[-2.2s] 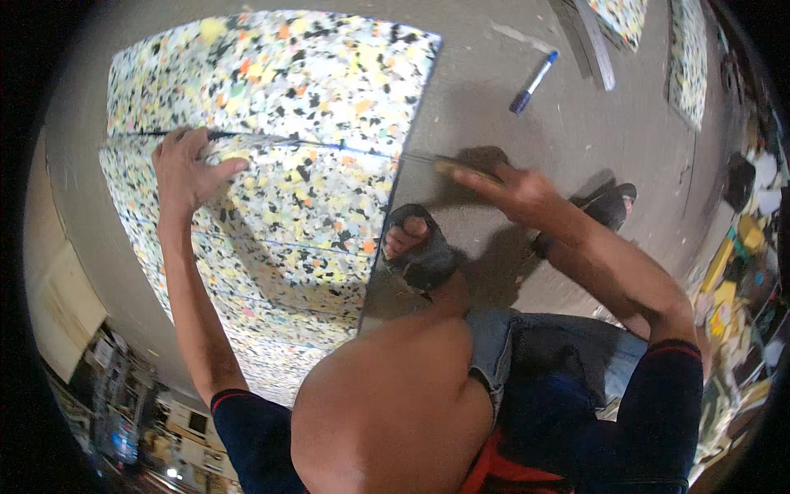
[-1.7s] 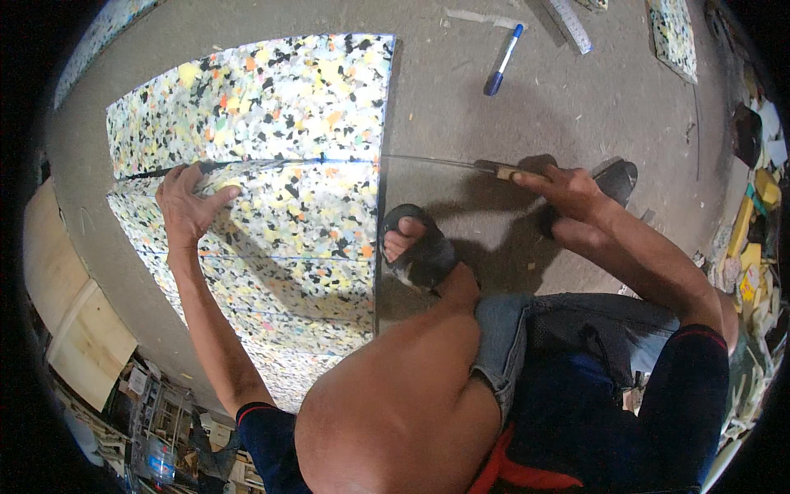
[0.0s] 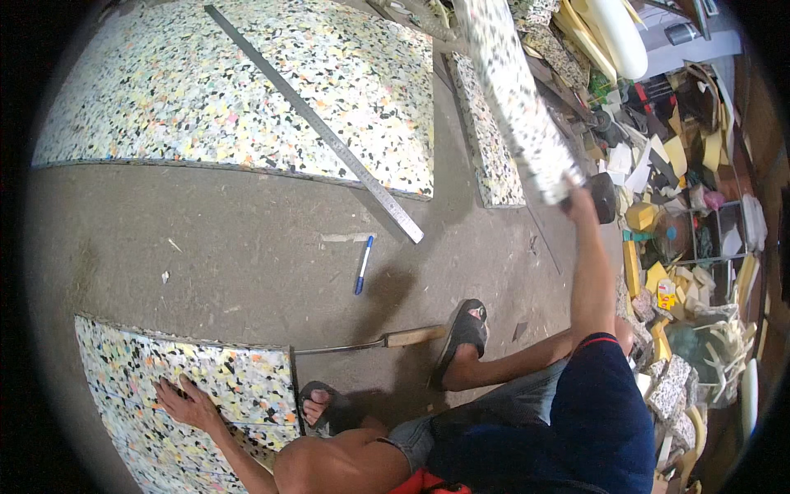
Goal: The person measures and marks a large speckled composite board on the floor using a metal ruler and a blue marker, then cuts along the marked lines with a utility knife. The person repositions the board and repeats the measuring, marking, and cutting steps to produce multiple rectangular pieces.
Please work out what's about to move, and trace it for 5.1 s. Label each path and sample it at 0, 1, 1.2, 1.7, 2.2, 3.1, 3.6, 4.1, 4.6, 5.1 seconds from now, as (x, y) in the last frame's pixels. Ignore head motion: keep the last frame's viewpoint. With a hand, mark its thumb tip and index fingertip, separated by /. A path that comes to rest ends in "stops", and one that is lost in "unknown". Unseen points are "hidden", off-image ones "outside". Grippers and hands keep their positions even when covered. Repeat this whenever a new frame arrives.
long knife with wooden handle: (380, 341) (384, 264) (356, 222) (247, 232) (164, 359) (146, 357) (147, 359) (117, 358) stops
large speckled foam board with blue lines: (185, 414) (208, 435) (208, 440) (215, 443) (211, 443) (211, 419) stops
left hand: (180, 378)/(160, 378) (328, 443)/(287, 433) (327, 459)/(288, 439) (326, 391)/(302, 379) (108, 400)/(102, 405) (90, 365)/(88, 366) stops
right hand: (565, 172)/(560, 178) (443, 283)/(438, 265) (398, 250)/(393, 235) (287, 273)/(282, 255) (207, 374)/(176, 354) (187, 369)/(152, 363) (186, 370)/(152, 364) (146, 372)/(116, 366) stops

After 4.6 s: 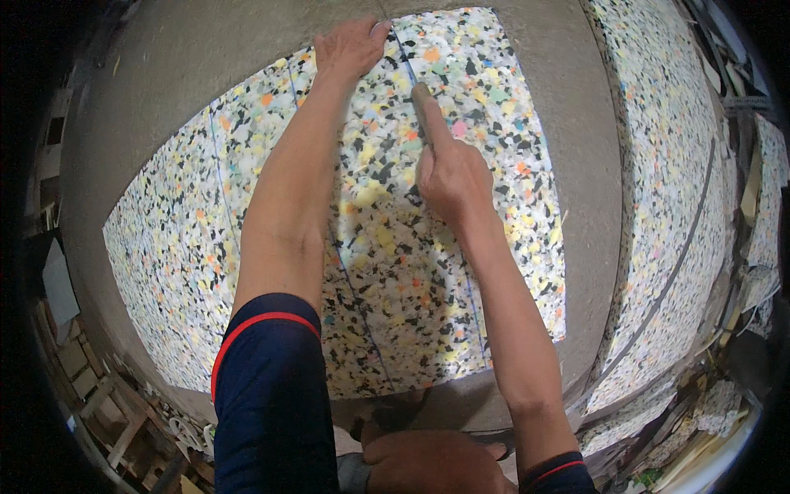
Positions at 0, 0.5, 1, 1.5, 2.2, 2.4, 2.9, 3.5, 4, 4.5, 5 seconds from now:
long knife with wooden handle: (418, 84) (423, 94) (428, 98) (430, 98) (447, 177) (443, 170) (450, 195) (448, 179) (454, 204) (463, 242) (474, 296)
large speckled foam board with blue lines: (339, 216) (339, 217) (339, 218) (338, 217) (331, 219) (324, 218) (325, 220) (325, 219) (325, 220) (326, 222) (326, 228)
left hand: (384, 26)/(372, 27) (387, 29)/(371, 26) (392, 26)/(376, 22) (389, 25)/(377, 24) (380, 21)/(363, 18) (378, 24)/(361, 14) (380, 40)/(352, 20) (383, 49)/outside (372, 45)/outside (366, 38)/outside (356, 35)/outside
right hand: (433, 152)/(432, 95) (445, 163)/(433, 101) (448, 167)/(441, 102) (448, 168)/(443, 104) (469, 261)/(465, 199) (462, 240)/(461, 179) (462, 269)/(469, 217) (464, 245)/(466, 189) (466, 266)/(471, 217) (476, 313)/(483, 267) (480, 357)/(490, 320)

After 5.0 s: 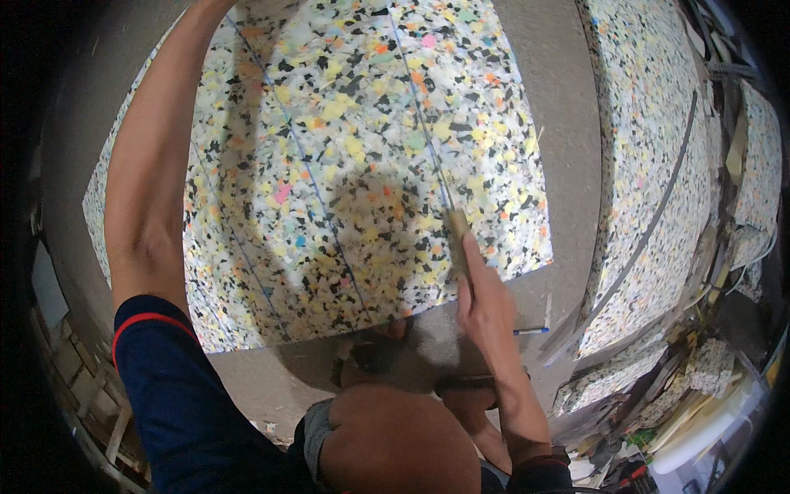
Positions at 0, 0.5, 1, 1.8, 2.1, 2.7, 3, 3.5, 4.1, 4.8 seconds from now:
long knife with wooden handle: (454, 210) (464, 242) (465, 268) (462, 235) (465, 285) (470, 280) (468, 263) (472, 269) (473, 279) (470, 293)
large speckled foam board with blue lines: (299, 146) (304, 144) (301, 144) (271, 159) (269, 166) (297, 200) (300, 200) (308, 204) (309, 204) (312, 219)
left hand: outside outside outside outside outside (394, 132)/(422, 83) (399, 139)/(405, 89) (406, 140)/(404, 92) (411, 167)/(435, 109) (416, 183)/(421, 130)
right hand: (464, 281)/(473, 234) (468, 307)/(478, 265) (470, 330)/(477, 292) (457, 294)/(462, 250) (468, 349)/(467, 307) (465, 326)/(473, 294) (464, 305)/(472, 274) (468, 316)/(475, 283) (468, 327)/(473, 296) (465, 336)/(471, 306)

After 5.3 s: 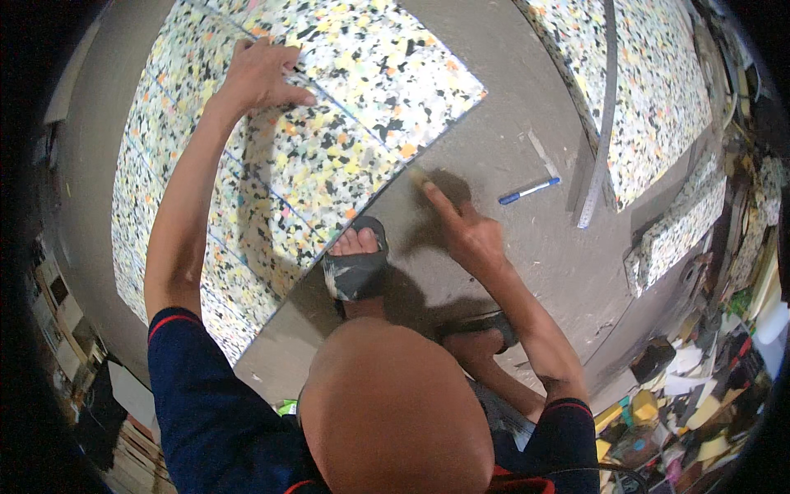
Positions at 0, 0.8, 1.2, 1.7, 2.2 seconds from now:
long knife with wooden handle: (412, 170) (431, 190) (479, 249) (516, 231) (516, 231)
large speckled foam board with blue lines: (241, 185) (234, 190) (241, 193) (234, 159) (238, 133)
speckled foam strip: (358, 56) (358, 56) (358, 56) (339, 34) (761, 140)
left hand: (306, 103)/(279, 73) (296, 104)/(267, 74) (267, 116)/(248, 81) (240, 93)/(236, 74) (267, 115)/(250, 93)
right hand: (459, 227)/(433, 190) (462, 239)/(446, 213) (513, 297)/(510, 267) (401, 87)/(441, 100) (753, 319)/(757, 308)

